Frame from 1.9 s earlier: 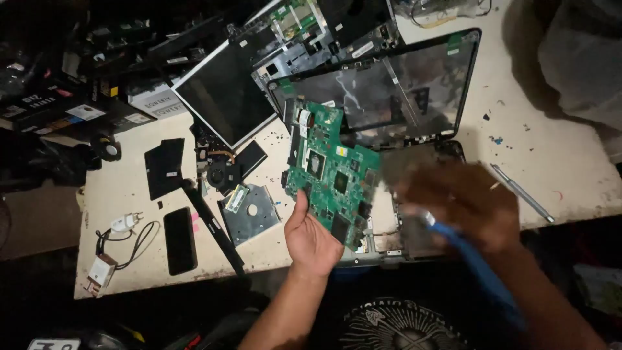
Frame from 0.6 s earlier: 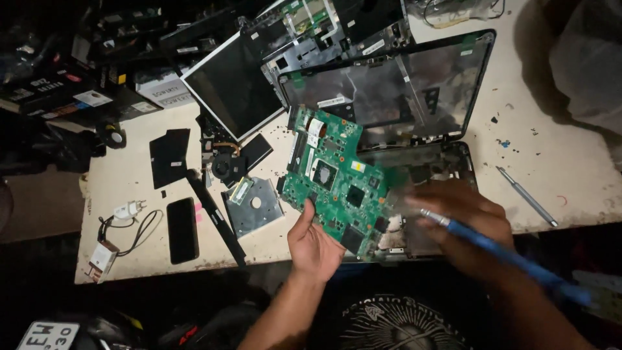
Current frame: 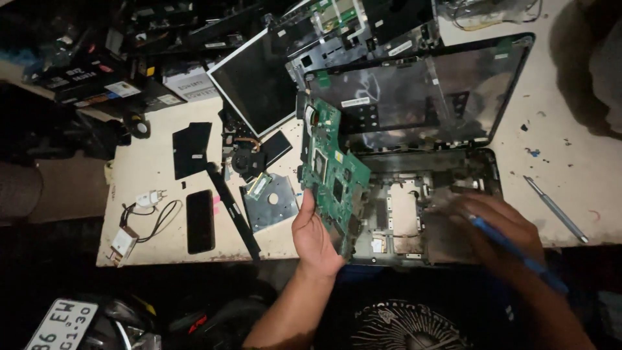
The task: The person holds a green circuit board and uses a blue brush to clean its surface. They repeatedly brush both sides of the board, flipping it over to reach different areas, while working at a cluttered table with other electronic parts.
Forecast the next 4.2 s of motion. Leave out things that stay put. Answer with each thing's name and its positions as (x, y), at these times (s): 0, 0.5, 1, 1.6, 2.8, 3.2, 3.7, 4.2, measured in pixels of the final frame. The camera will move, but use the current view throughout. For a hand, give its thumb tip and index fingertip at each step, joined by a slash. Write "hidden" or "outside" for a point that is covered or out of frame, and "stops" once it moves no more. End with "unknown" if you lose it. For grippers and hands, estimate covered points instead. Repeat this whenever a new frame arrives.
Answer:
green circuit board: (330, 173) (332, 171) (348, 175) (365, 193) (393, 240) (409, 226) (407, 189) (362, 147)
blue-handled brush: (491, 231) (481, 236) (476, 237) (545, 232) (482, 267) (503, 258) (426, 254) (516, 227)
left hand: (308, 194)/(329, 176) (309, 191)/(333, 172) (316, 191)/(335, 179) (333, 204)/(335, 186) (379, 229)/(379, 240) (390, 228)/(401, 196) (379, 231)/(371, 245) (354, 190)/(366, 194)
right hand: (457, 223)/(457, 206) (454, 227)/(452, 210) (452, 227)/(450, 211) (496, 207)/(514, 183) (437, 265)/(404, 220) (428, 225)/(429, 208) (411, 249)/(396, 232) (478, 191)/(466, 171)

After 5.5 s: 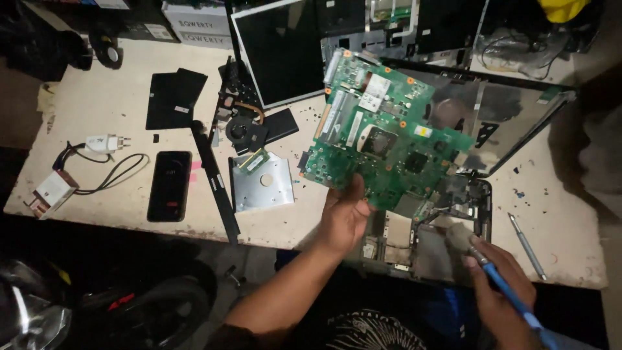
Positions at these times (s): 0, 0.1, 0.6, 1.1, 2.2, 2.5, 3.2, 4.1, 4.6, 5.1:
green circuit board: (385, 138) (395, 136) (471, 135) (451, 96) (446, 88) (438, 91) (441, 101) (427, 62) (414, 36) (431, 54)
blue-handled brush: (491, 272) (491, 272) (470, 269) (473, 256) (598, 112) (575, 99) (513, 125) (539, 201) (502, 221) (499, 222)
left hand: (360, 180)/(367, 184) (365, 176)/(369, 159) (444, 121)/(400, 140) (428, 85)/(382, 102) (431, 73)/(407, 100) (426, 68)/(406, 48) (431, 77)/(421, 97) (402, 55)/(392, 77) (388, 35)/(381, 55) (402, 38)/(378, 24)
right hand: (471, 259)/(473, 243) (473, 258)/(478, 237) (459, 250)/(466, 229) (463, 245)/(469, 224) (568, 83)/(598, 63) (533, 75)/(559, 52) (465, 109)/(476, 78) (512, 185)/(518, 172) (481, 209)/(477, 200) (476, 212)/(476, 202)

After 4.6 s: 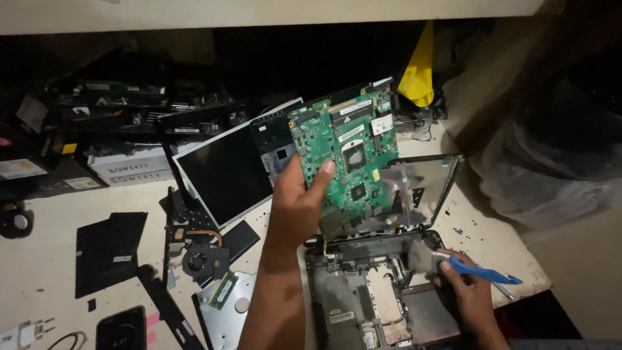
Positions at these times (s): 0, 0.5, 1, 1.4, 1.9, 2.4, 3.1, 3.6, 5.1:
green circuit board: (350, 160) (366, 168) (378, 175) (373, 178) (369, 174) (372, 176) (381, 182) (395, 200) (374, 195)
blue-handled brush: (462, 267) (459, 268) (459, 268) (457, 269) (457, 268) (457, 269) (516, 242) (508, 203) (480, 199)
left hand: (331, 165)/(328, 176) (344, 166)/(313, 150) (359, 170)/(341, 151) (352, 177)/(322, 160) (347, 175)/(322, 155) (351, 177)/(342, 173) (363, 169)/(340, 147) (381, 183)/(370, 187) (363, 177)/(360, 182)
right hand: (442, 263)/(435, 255) (439, 266)/(434, 256) (442, 264)/(435, 258) (440, 265)/(433, 259) (440, 264)/(433, 257) (440, 264)/(433, 259) (488, 232)/(500, 211) (473, 184)/(476, 168) (444, 188)/(445, 176)

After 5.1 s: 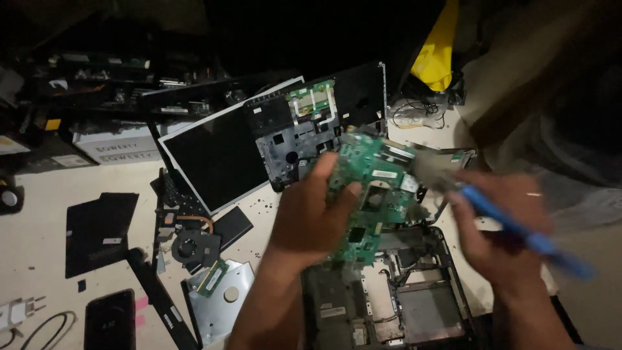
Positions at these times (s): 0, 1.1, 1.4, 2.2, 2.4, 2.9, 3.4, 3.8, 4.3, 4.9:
green circuit board: (369, 199) (415, 225) (445, 218) (427, 129) (430, 128) (417, 131) (417, 123) (420, 122) (424, 128) (420, 153)
blue-handled brush: (491, 210) (490, 241) (504, 224) (489, 238) (497, 239) (508, 240) (504, 253) (515, 253) (527, 247) (526, 272)
left hand: (357, 180)/(355, 182) (353, 172)/(360, 136) (370, 207)/(378, 172) (343, 157)/(344, 173) (346, 157)/(345, 177) (369, 174)/(353, 140) (368, 175)/(341, 134) (372, 178)/(344, 138) (375, 186)/(347, 135) (381, 202)/(359, 134)
right hand: (451, 194)/(453, 179) (454, 233)/(451, 195) (456, 222)/(445, 201) (446, 230)/(448, 237) (451, 222)/(466, 241) (461, 220)/(460, 222) (451, 243)/(448, 206) (456, 238)/(453, 204) (464, 238)/(505, 182) (467, 262)/(483, 229)

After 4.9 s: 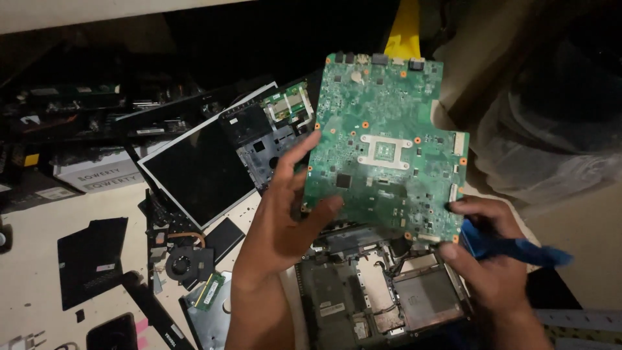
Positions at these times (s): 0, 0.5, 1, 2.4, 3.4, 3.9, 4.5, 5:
green circuit board: (384, 146) (402, 178) (413, 193) (373, 210) (368, 214) (378, 202) (399, 226) (401, 225)
blue-handled brush: (501, 248) (538, 280) (544, 241) (483, 230) (470, 227) (517, 209) (547, 231) (534, 232)
left hand: (345, 199)/(321, 135) (333, 203)/(343, 158) (347, 203)/(354, 179) (343, 196)/(334, 171) (337, 195)/(334, 182) (331, 216)/(333, 189) (310, 288)/(342, 247) (343, 261)/(350, 246)
right hand: (445, 245)/(458, 211) (475, 250)/(483, 221) (475, 207)/(505, 194) (439, 199)/(448, 175) (437, 212)/(444, 174) (456, 203)/(484, 171) (458, 229)/(468, 204) (459, 228)/(465, 209)

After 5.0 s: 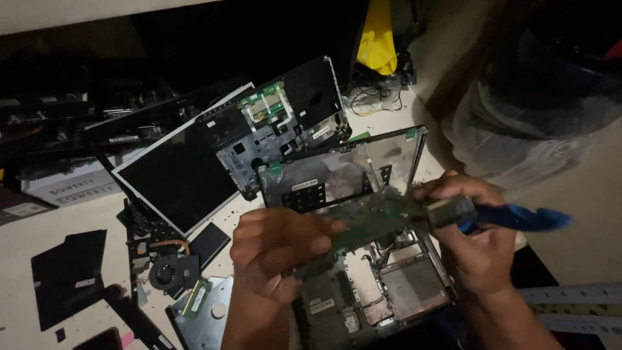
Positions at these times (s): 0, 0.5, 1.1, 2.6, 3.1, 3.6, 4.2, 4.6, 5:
green circuit board: (374, 220) (342, 205) (347, 206) (339, 202) (347, 218) (359, 219) (337, 205) (329, 196) (346, 204)
blue-handled brush: (501, 218) (479, 198) (454, 174) (479, 193) (485, 193) (475, 182) (460, 202) (498, 195) (431, 181)
left hand: (318, 259)/(323, 244) (301, 197)/(304, 166) (313, 191)/(316, 175) (303, 171)/(301, 140) (302, 181)/(310, 154) (322, 197)/(333, 182) (303, 176)/(311, 167) (301, 175)/(285, 147) (328, 176)/(332, 158)
right hand: (432, 218)/(436, 199) (432, 199)/(433, 162) (424, 170)/(417, 155) (448, 177)/(435, 166) (449, 192)/(431, 178) (426, 186)/(427, 179) (474, 184)/(448, 177) (559, 212)/(525, 185) (432, 177)/(420, 169)

